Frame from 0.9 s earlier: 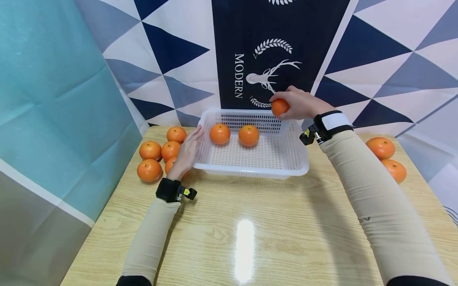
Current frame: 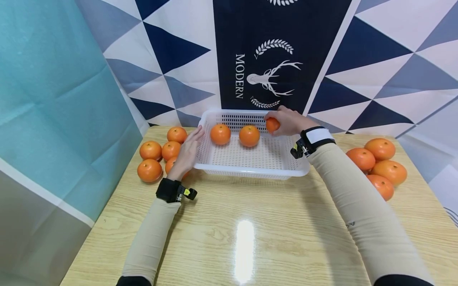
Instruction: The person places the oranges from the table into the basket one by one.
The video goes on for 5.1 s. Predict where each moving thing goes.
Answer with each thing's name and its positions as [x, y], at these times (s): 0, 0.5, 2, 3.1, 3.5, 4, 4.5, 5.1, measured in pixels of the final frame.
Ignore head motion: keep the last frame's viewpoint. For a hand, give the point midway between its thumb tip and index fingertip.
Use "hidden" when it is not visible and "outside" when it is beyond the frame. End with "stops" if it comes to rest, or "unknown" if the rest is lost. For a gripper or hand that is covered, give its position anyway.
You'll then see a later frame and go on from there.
orange: [274, 125] [272, 131] [271, 138] stops
right hand: [276, 129] [273, 134] [272, 142] [286, 122] [314, 113] [348, 121] [358, 146] [357, 151]

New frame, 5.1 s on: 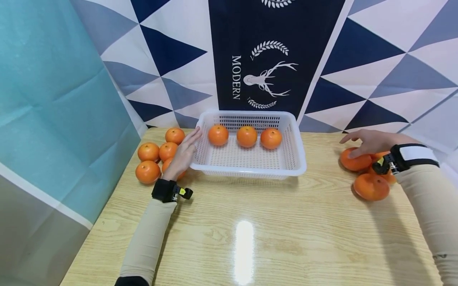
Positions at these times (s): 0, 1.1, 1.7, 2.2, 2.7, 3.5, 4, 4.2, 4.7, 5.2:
orange: [356, 160] [355, 159] [357, 152] [358, 135] [347, 129] [299, 120] [269, 124] [258, 124] [239, 128] [228, 134]
right hand: [353, 150] [351, 162] [353, 154] [356, 139] [343, 132] [296, 124] [268, 129] [258, 129] [239, 133] [231, 139]

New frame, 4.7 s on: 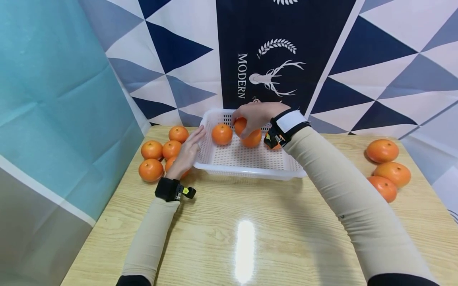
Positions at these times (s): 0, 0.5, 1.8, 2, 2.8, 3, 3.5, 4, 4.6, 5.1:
orange: [244, 127] [233, 133] [236, 145] stops
right hand: [244, 133] [235, 139] [236, 149] [237, 151] [235, 149] [234, 143] [241, 136] [262, 132] [293, 129] [326, 126]

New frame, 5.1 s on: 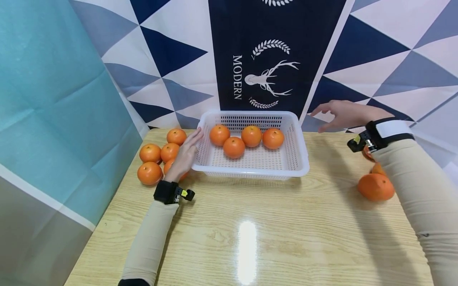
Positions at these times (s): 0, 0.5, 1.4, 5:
right hand: [322, 125] [350, 134] [372, 140] unknown

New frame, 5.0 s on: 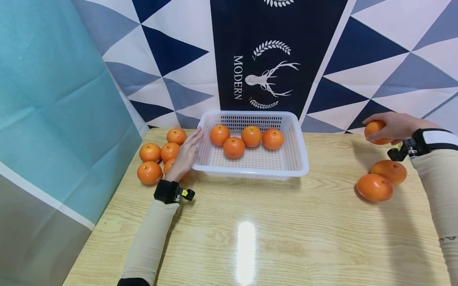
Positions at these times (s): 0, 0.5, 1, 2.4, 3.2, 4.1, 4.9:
orange: hidden [357, 127] [332, 121] [272, 130] [265, 139] [262, 146] [263, 150]

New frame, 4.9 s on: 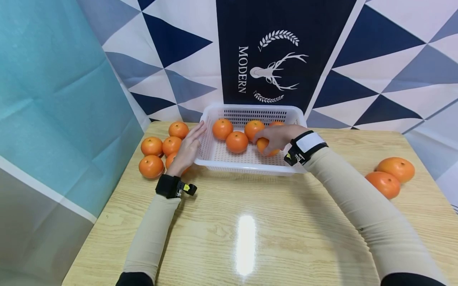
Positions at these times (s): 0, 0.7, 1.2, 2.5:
right hand: [266, 151] [266, 153] [267, 152] [298, 131]

